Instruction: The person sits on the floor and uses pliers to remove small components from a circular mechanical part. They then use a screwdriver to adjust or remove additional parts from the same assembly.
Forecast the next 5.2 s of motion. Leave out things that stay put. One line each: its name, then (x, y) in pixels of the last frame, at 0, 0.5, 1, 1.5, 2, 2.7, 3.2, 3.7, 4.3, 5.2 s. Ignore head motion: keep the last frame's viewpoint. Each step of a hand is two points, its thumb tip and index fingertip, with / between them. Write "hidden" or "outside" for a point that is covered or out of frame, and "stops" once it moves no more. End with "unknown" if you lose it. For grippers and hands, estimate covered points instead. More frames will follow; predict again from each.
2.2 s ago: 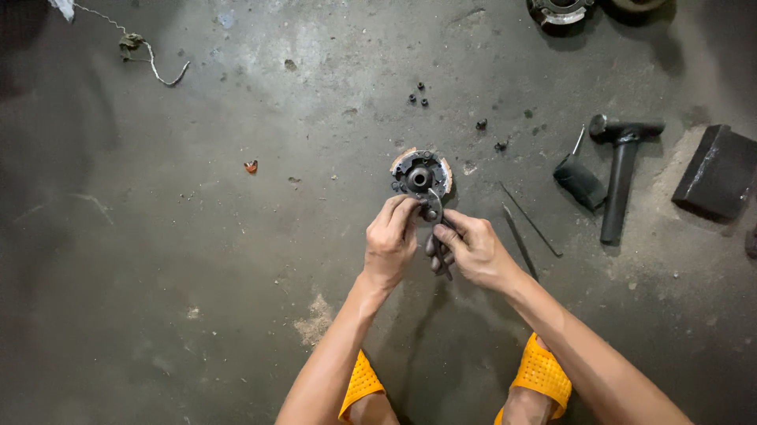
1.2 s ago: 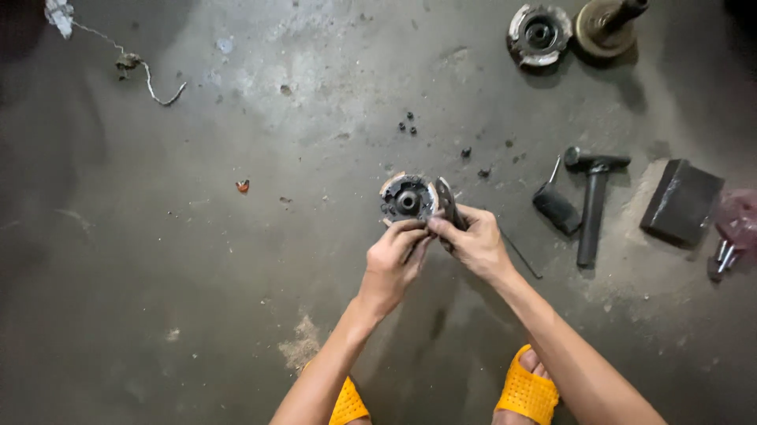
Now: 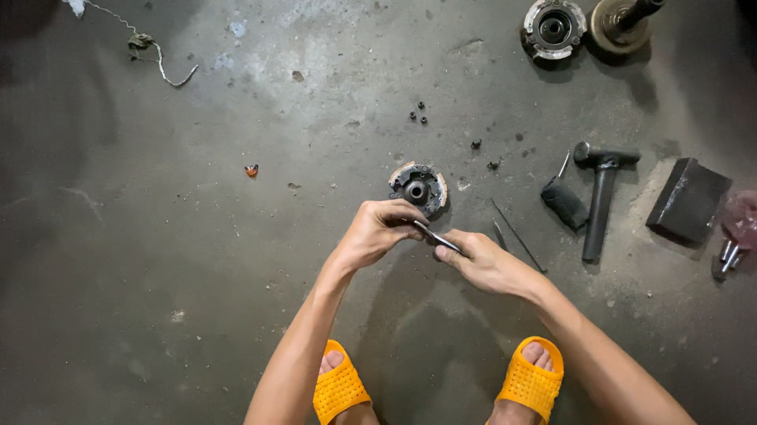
metal pliers with dark handles: (438, 238) (438, 242) (435, 240) (436, 221) (438, 222) (434, 215) (430, 213) (435, 211) (457, 191) (441, 192)
small dark spring: (416, 223) (420, 225) (406, 192) (417, 201) (421, 204) hidden hidden hidden hidden (343, 208)
left hand: (421, 238)/(426, 226) (426, 242)/(430, 228) (400, 200)/(403, 190) (413, 209)/(411, 200) (413, 208)/(418, 204) (412, 205)/(417, 203) (413, 206)/(418, 202) (414, 205)/(420, 201) (399, 204)/(398, 199) (438, 226)/(441, 220)
right hand: (439, 251)/(444, 263) (433, 259)/(445, 267) (431, 252)/(443, 266) (433, 228)/(434, 244) (429, 225)/(427, 247) (430, 224)/(430, 254) (434, 217)/(431, 254) (436, 220)/(439, 256) (447, 209)/(444, 214) (432, 206)/(437, 204)

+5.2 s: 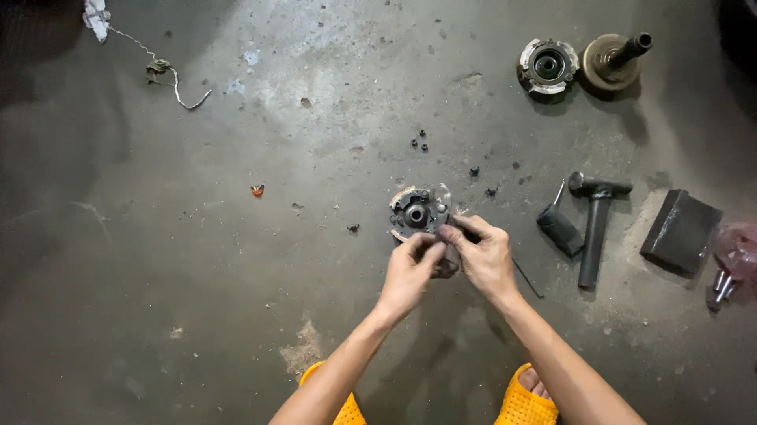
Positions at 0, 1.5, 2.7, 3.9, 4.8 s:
metal pliers with dark handles: (447, 215) (478, 203) (422, 242) (425, 235) (430, 239)
small dark spring: (354, 228) (356, 223) (414, 225) hidden hidden
left hand: (444, 247)/(447, 241) (349, 226)/(345, 215) (403, 229)/(408, 227) (406, 222)/(410, 219) (411, 223)/(416, 219)
right hand: (439, 227)/(443, 226) (469, 210)/(466, 223) (423, 249)/(415, 268) (418, 246)/(420, 271) (429, 249)/(435, 267)

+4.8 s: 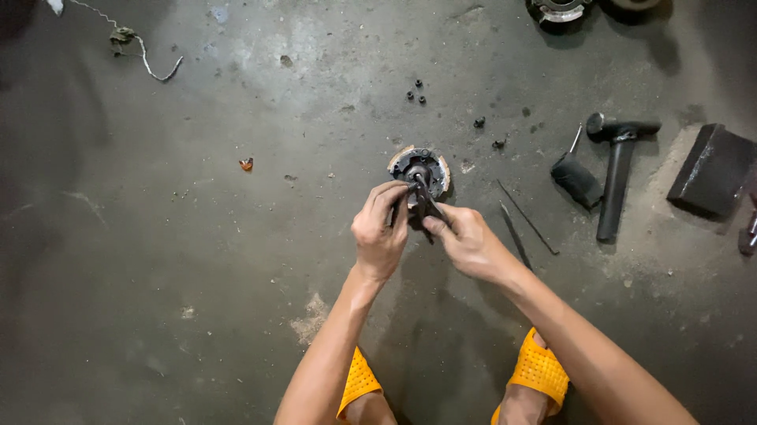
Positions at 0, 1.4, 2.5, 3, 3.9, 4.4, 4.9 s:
metal pliers with dark handles: (427, 208) (431, 207) (466, 176) (421, 218) (424, 229) (421, 238) (428, 233)
small dark spring: hidden hidden (368, 185) (389, 193) (406, 212) (405, 218) (414, 208)
left hand: (404, 193)/(409, 188) (408, 195)/(412, 188) (380, 195)/(371, 178) (391, 198)/(389, 185) (406, 221)/(413, 210) (407, 227)/(413, 217) (412, 222)/(417, 213)
right hand: (427, 219)/(435, 239) (426, 215)/(430, 237) (439, 195)/(441, 210) (424, 227)/(411, 239) (423, 246)/(427, 259) (413, 265)/(419, 266) (416, 252)/(425, 263)

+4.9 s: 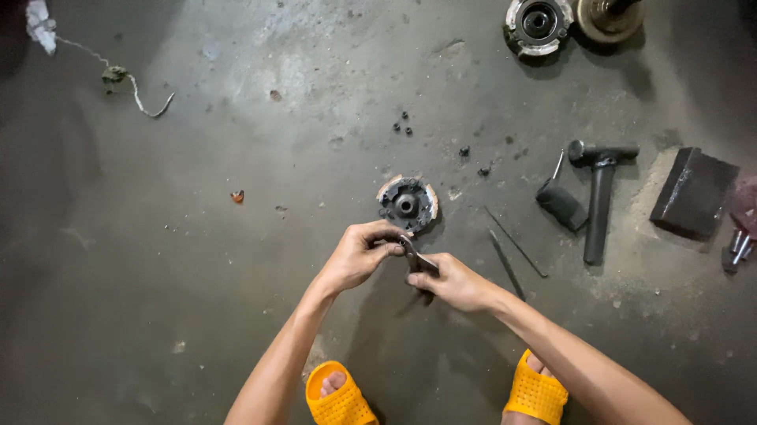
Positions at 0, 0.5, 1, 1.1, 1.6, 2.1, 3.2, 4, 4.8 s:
metal pliers with dark handles: (419, 261) (484, 225) (545, 183) (485, 209) (427, 244) (430, 239) (432, 250) (540, 194) (432, 253)
small dark spring: (403, 238) hidden hidden hidden (384, 173) stops
small dark spring: (464, 151) (464, 151) (450, 162) (432, 181) (408, 221) (408, 219) (396, 204) hidden hidden
small dark spring: (484, 171) (484, 171) (484, 171) (484, 171) (484, 171) (484, 171) (484, 171) hidden (412, 235)
left hand: (403, 252)/(407, 242) (388, 172)/(388, 167) (449, 173)/(452, 165) (428, 189)/(432, 178) (404, 235)/(409, 219) (408, 234)/(412, 220) (398, 214)/(400, 206) (480, 178)/(479, 177) (417, 249)/(417, 232)
right hand: (407, 281)/(417, 292) (477, 231)/(464, 243) (512, 190)/(494, 181) (479, 207)/(461, 217) (430, 261)/(435, 275) (423, 260)/(427, 268) (430, 264)/(438, 284) (537, 205)/(512, 206) (441, 268)/(451, 285)

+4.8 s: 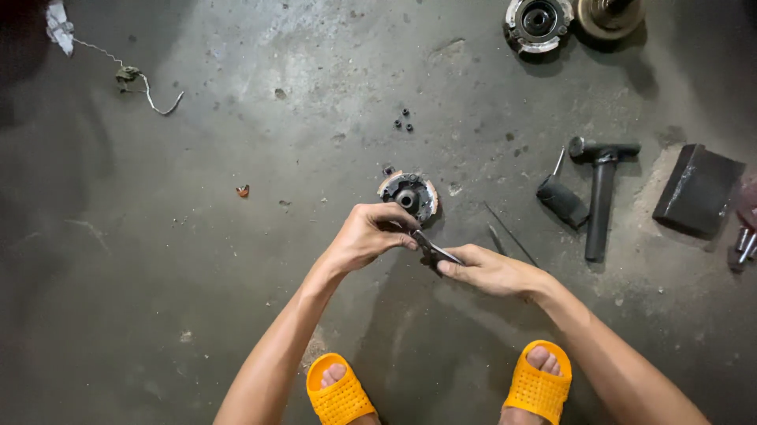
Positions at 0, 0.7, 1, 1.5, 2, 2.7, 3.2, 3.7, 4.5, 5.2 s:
metal pliers with dark handles: (433, 251) (437, 257) (431, 273) (418, 271) (438, 238) (461, 212) (466, 154) stops
small dark spring: (413, 233) (416, 241) (415, 252) (411, 250) (410, 233) (403, 249) (377, 233) (376, 231) (320, 165) (320, 165)
left hand: (418, 247)/(417, 230) (422, 255)/(422, 240) (418, 267)/(419, 252) (409, 253)/(414, 242) (406, 239)/(403, 223) (400, 251)/(399, 245) (375, 240)/(374, 237) (371, 240)/(369, 236) (414, 326)/(421, 313) (407, 315)/(411, 312)
right hand: (442, 267)/(451, 284) (434, 279)/(442, 280) (419, 295)/(429, 295) (416, 277)/(422, 301) (417, 245)/(420, 238) (454, 214)/(460, 211) (502, 231)/(514, 217) (534, 207)/(544, 191) (432, 330)/(428, 291) (421, 334)/(418, 298)

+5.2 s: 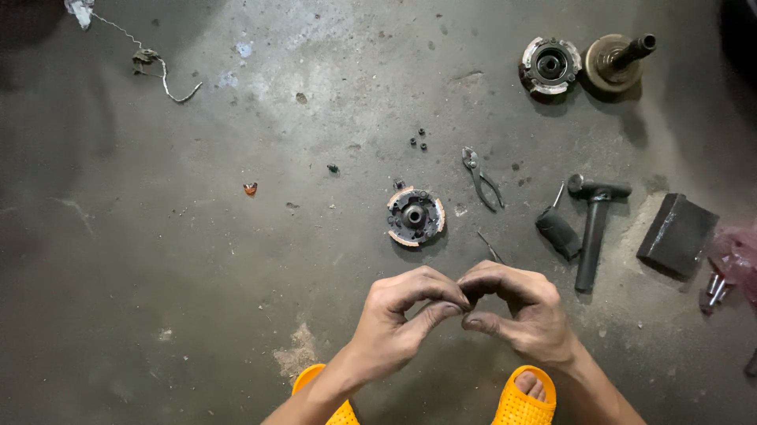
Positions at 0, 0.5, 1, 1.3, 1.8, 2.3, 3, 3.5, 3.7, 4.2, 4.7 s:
thin metal screwdriver rod: (487, 244) (487, 244) (487, 244) (487, 244) (470, 238) (457, 233) (468, 230) (455, 238) (454, 237) (499, 242) (526, 257)
left hand: (453, 309)/(462, 305) (462, 305)/(464, 302) (351, 213)/(352, 209) (376, 218)/(377, 211) (422, 228)/(425, 220) (422, 234)/(426, 223) (422, 233)/(421, 228) (426, 236)/(428, 225) (422, 231)/(425, 220) (422, 226)/(424, 216) (422, 231)/(428, 226)
right hand: (463, 330)/(460, 295) (479, 300)/(474, 294) outside (540, 288)/(549, 284) (504, 255)/(509, 244) (456, 252)/(459, 251) (467, 247)/(471, 245) (455, 245)/(456, 244) (457, 246)/(457, 244) (504, 240)/(504, 238) (450, 236)/(447, 233)

